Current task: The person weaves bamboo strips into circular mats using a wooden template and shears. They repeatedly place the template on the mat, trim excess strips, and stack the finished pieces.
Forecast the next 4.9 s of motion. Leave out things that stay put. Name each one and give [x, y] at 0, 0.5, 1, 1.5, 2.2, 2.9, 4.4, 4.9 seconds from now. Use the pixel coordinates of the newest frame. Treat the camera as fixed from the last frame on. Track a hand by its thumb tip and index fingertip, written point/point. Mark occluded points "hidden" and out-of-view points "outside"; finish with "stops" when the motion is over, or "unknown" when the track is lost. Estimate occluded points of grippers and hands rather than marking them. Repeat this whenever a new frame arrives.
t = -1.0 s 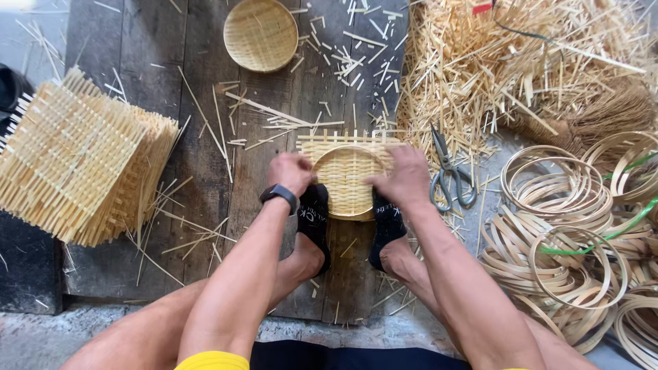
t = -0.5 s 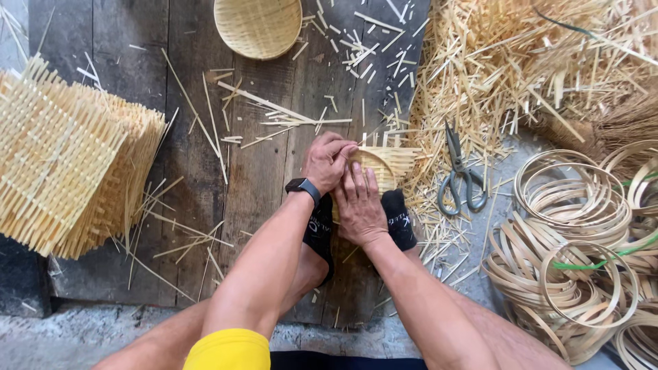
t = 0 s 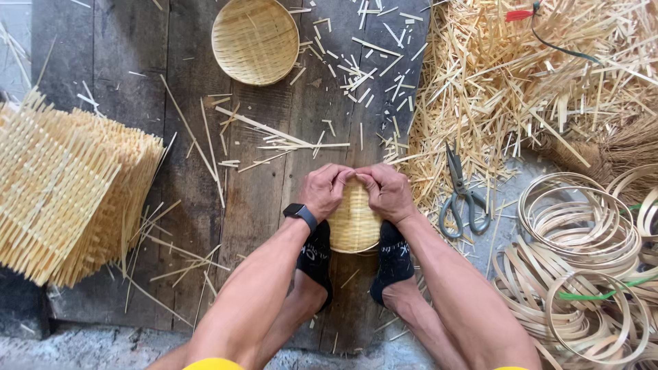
woven bamboo mat: [355, 214] [348, 212] [356, 231] [359, 219] [375, 223] [374, 227] [377, 234] [375, 234]
thin bamboo ring: [354, 213] [348, 211] [356, 230] [360, 225] [373, 227] [374, 228] [377, 237] [376, 241]
round wooden template with block handle: hidden hidden hidden [353, 214] [366, 223] [369, 226] [369, 236] [368, 238]
metal shears: [461, 194] [461, 194] [461, 194] [456, 201] [455, 246] [419, 221] [418, 225] [417, 227]
left hand: [348, 172]/[349, 171] [344, 168]/[339, 176] [365, 215]/[362, 195] [362, 265]/[361, 247] [375, 255]/[400, 213] [383, 256]/[379, 206] [375, 266]/[391, 213] [386, 264]/[376, 212]
right hand: [358, 177]/[358, 173] [363, 166]/[366, 184] [465, 186]/[466, 192] [460, 237]/[470, 227] [443, 253]/[461, 258] [431, 232]/[446, 224] [434, 231]/[443, 231] [431, 236]/[442, 229]

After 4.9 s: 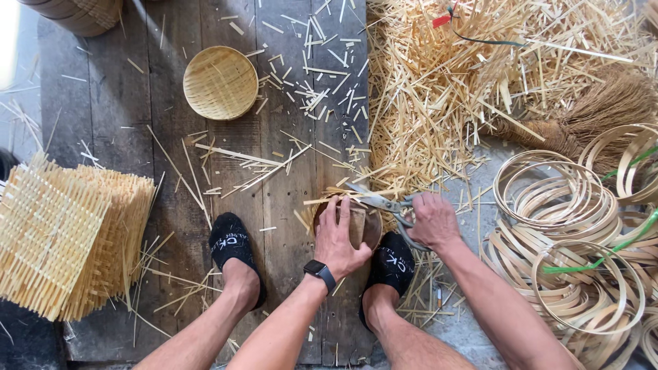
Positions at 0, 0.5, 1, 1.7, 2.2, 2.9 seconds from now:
thin bamboo ring: [347, 224] [342, 221] [343, 225] [330, 222] [335, 225] [349, 233]
round wooden template with block handle: [347, 224] [343, 221] [344, 225] [332, 222] [337, 225] [348, 239]
metal shears: [395, 208] [394, 207] [393, 212] [394, 208] [407, 200] [440, 192]
left hand: [361, 245]/[342, 197] [350, 241]/[340, 197] [340, 245]/[349, 202] [353, 243]/[344, 207] [353, 253]/[356, 217] [352, 201]/[346, 196]
right hand: [410, 215]/[419, 206] [412, 214]/[418, 209] [412, 212]/[417, 210] [410, 211]/[415, 206] [415, 213]/[432, 216] [370, 221]/[372, 219]

